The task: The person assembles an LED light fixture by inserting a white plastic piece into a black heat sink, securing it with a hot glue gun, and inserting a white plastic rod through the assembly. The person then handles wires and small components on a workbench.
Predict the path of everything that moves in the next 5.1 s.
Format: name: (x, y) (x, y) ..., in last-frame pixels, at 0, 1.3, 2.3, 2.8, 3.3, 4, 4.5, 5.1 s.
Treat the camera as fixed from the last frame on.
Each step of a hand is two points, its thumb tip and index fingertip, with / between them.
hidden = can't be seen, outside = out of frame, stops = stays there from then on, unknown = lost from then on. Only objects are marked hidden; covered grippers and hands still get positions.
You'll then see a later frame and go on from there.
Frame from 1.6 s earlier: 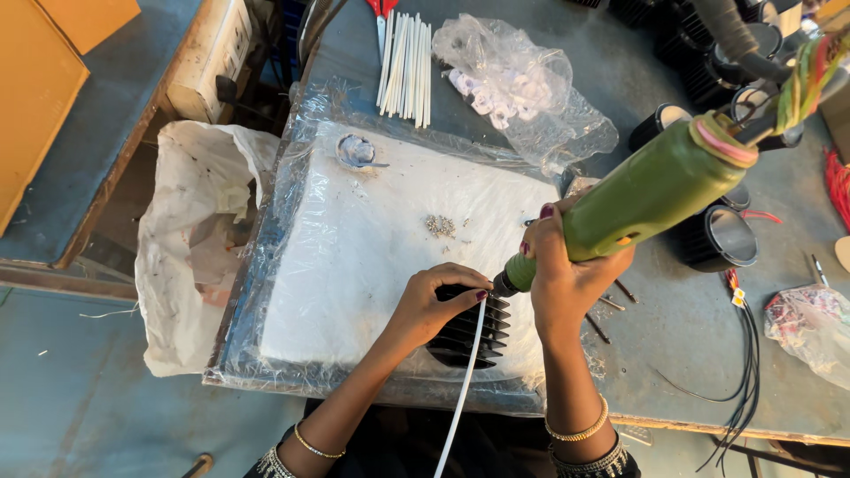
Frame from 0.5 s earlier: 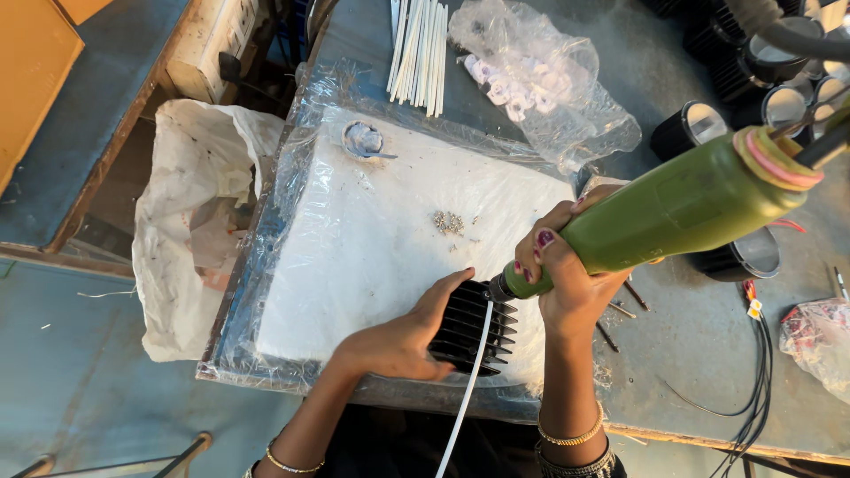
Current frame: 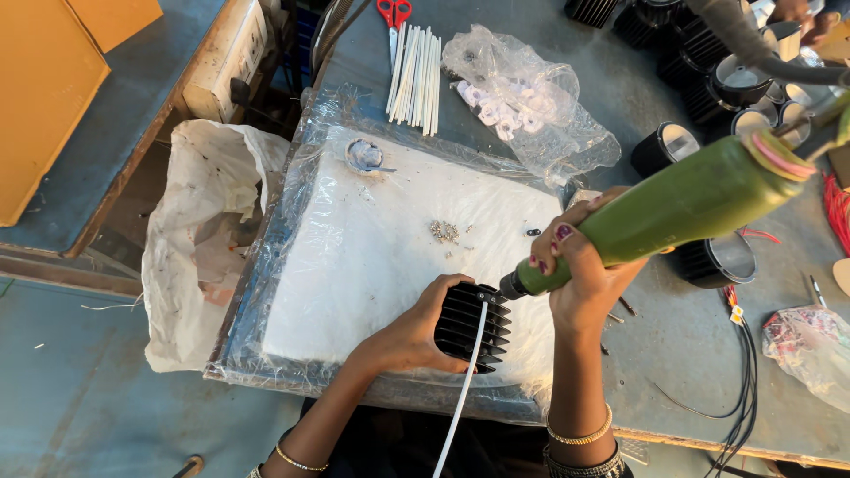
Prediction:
green electric screwdriver: (660, 212) (652, 238) (649, 233) (659, 289) (656, 238) (650, 233) (651, 305) (660, 249)
black heat sink with white sleeve: (470, 327) (472, 332) (474, 333) (477, 342) (478, 331) (479, 332) (481, 349) (485, 330)
left hand: (471, 375)/(470, 278) (473, 382)/(473, 285) (472, 381)/(473, 285) (477, 391)/(477, 299) (478, 378)/(478, 285) (481, 380)/(479, 284) (484, 396)/(483, 306) (484, 380)/(484, 285)
right hand: (567, 234)/(600, 203) (677, 280)/(605, 226) (694, 277)/(591, 239) (745, 352)/(617, 290) (704, 283)/(599, 246) (709, 279)/(600, 242) (738, 355)/(636, 276) (761, 297)/(634, 241)

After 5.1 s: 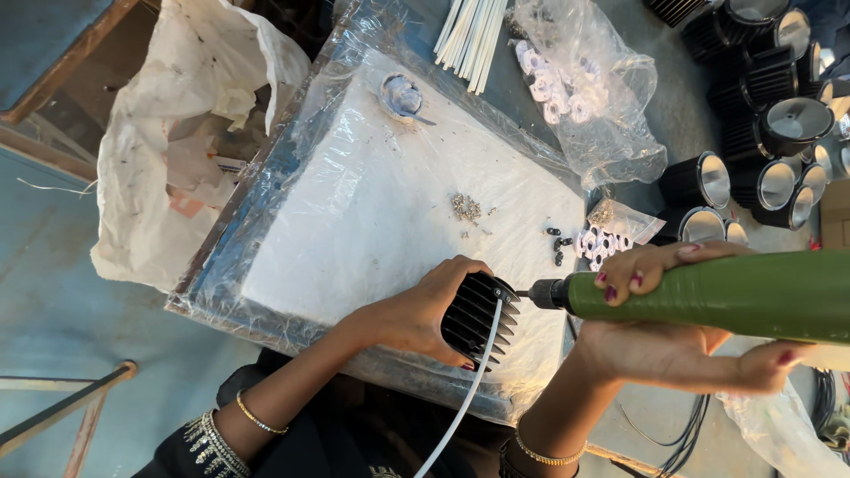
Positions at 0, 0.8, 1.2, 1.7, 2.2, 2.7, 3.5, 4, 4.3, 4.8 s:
green electric screwdriver: (704, 295) (690, 287) (685, 300) (684, 288) (681, 277) (659, 300) (681, 280) (679, 274) (658, 294) (679, 270)
right hand: (800, 377)/(677, 279) (776, 325)/(658, 281) (783, 337)/(669, 288) (662, 270)/(675, 252) (790, 361)/(651, 274) (752, 379)/(646, 288) (758, 363)/(647, 270) (755, 349)/(658, 259) (736, 365)/(643, 281) (779, 337)/(649, 257)

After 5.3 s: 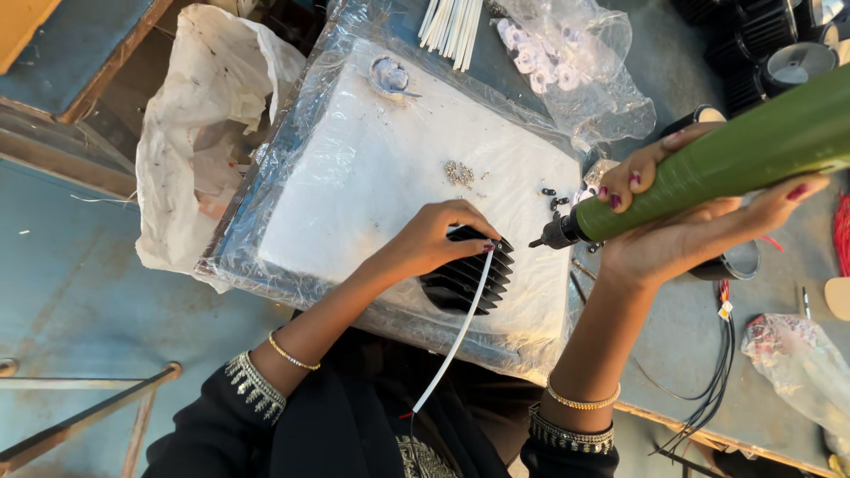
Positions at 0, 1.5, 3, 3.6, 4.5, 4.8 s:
green electric screwdriver: (697, 170) (514, 195) hidden hidden outside outside
black heat sink with white sleeve: (466, 272) (457, 264) (456, 255) (518, 301) (505, 297) (469, 251)
left hand: (490, 252)/(497, 240) (455, 233)/(469, 218) (447, 288)/(446, 188) (514, 299)/(505, 210) (514, 299)/(495, 222) (455, 277)/(471, 209)
right hand: (806, 216)/(673, 168) (605, 201)/(532, 183) (656, 145)/(657, 149) (552, 367)/(604, 299) (471, 350)/(547, 299) (529, 262)/(568, 221)

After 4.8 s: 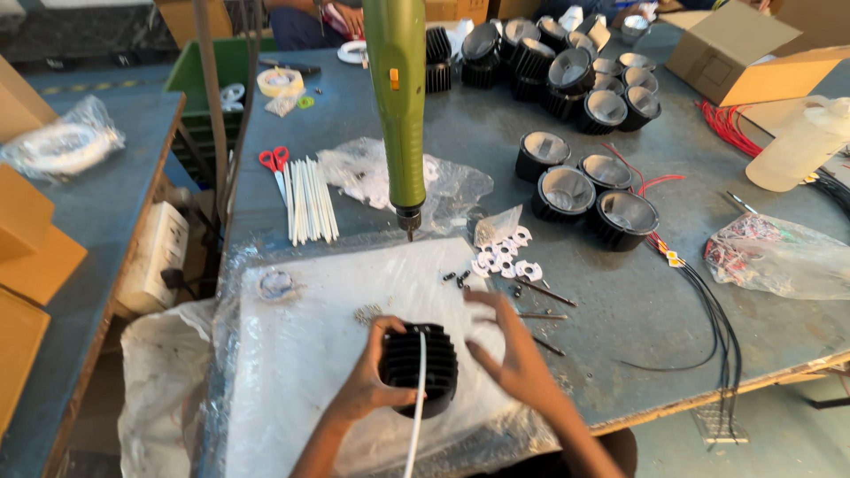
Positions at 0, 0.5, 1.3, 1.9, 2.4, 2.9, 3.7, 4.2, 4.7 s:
green electric screwdriver: (398, 100) (344, 83) (512, 230) (489, 238) (487, 234) (479, 228) (510, 242) (439, 172) (422, 60)
black heat sink with white sleeve: (418, 368) (399, 370) (388, 362) (395, 362) (401, 366) (395, 367) (407, 364) (406, 373) (436, 299)
left hand: (416, 401)/(402, 331) (418, 363)/(434, 346) (430, 355)/(439, 344) (441, 396)/(440, 334) (429, 426)/(427, 337) (431, 424)/(428, 333) (437, 428)/(430, 341) (426, 402)/(421, 324) (422, 271)/(465, 265)
right hand: (465, 345)/(468, 294) (345, 23)/(307, 40) (512, 269)/(478, 235) (501, 260)/(456, 245) (448, 270)/(449, 246) (491, 249)/(445, 247) (521, 265)/(473, 268) (458, 181)/(416, 193) (425, 149)/(448, 98)

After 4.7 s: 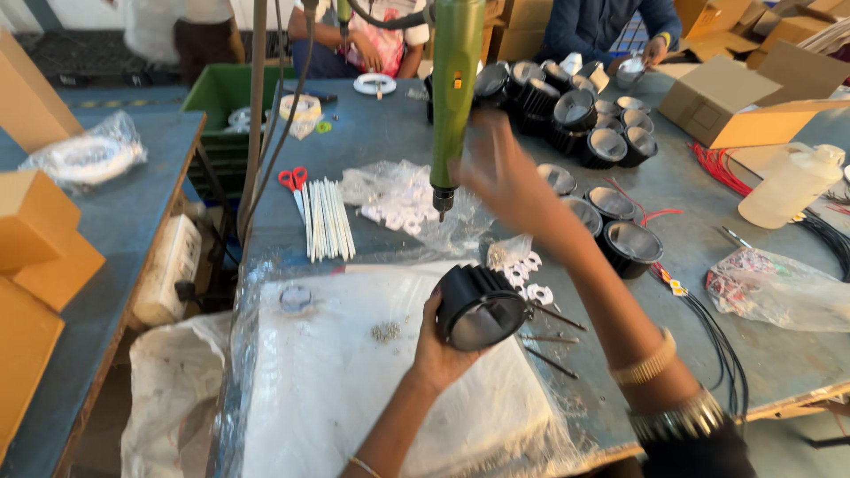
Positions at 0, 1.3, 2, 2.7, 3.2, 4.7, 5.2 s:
black heat sink with white sleeve: (481, 308) (421, 139) (443, 110) stops
black heat sink housing: (555, 181) (555, 181) (534, 175) (469, 389) stops
LED chip with red and black wires: hidden hidden hidden hidden hidden (722, 249) (569, 422)
left hand: (437, 291)/(478, 286) (487, 337)/(503, 345) (481, 342)/(487, 338) (426, 310)/(432, 306) (383, 327)/(387, 321) (383, 328)/(387, 320) (526, 446)/(529, 397)
right hand: (453, 173)/(474, 128) (424, 109)/(437, 125) (516, 202)/(540, 152) (464, 448)/(469, 357) (461, 474)/(467, 453) (734, 251)/(737, 250) (620, 441)/(612, 420)

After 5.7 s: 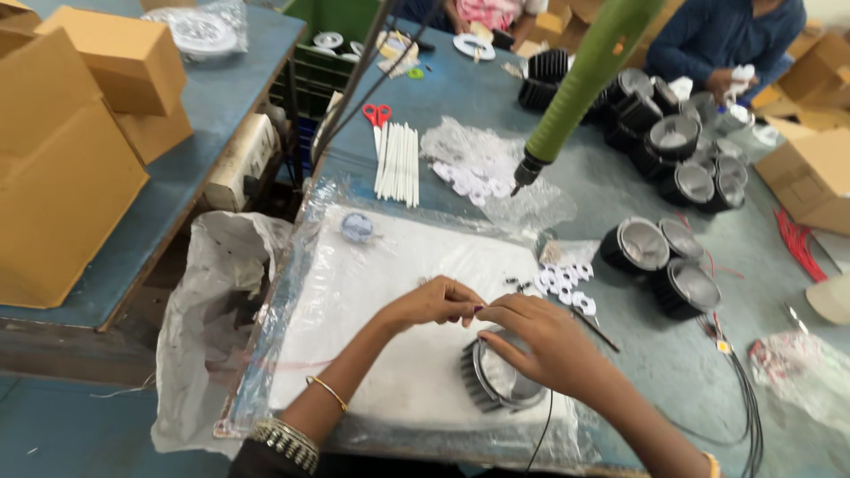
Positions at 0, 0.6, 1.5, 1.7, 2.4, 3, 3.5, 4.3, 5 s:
LED chip with red and black wires: (479, 312) (492, 316) (502, 331) (502, 332) (502, 332) (494, 319) (482, 304) (478, 301) (474, 296)
small grey paste applicator strip: hidden (381, 237) (381, 237) (385, 232) (383, 241) (395, 240) (499, 278) (483, 299) (494, 287)
left hand: (476, 311)/(481, 317) (478, 325)/(495, 310) (493, 334)/(492, 328) (491, 337)/(490, 332) (493, 336)/(492, 334) (488, 322)/(483, 326) (466, 305)/(474, 312) (462, 302)/(469, 307) (460, 294)/(468, 306)
right hand: (485, 340)/(483, 320) (385, 244)/(382, 233) (392, 235)/(382, 233) (387, 230)/(384, 231) (389, 241)/(384, 243) (403, 230)/(396, 234) (519, 290)/(515, 286) (497, 326)/(495, 315) (517, 313)/(513, 298)

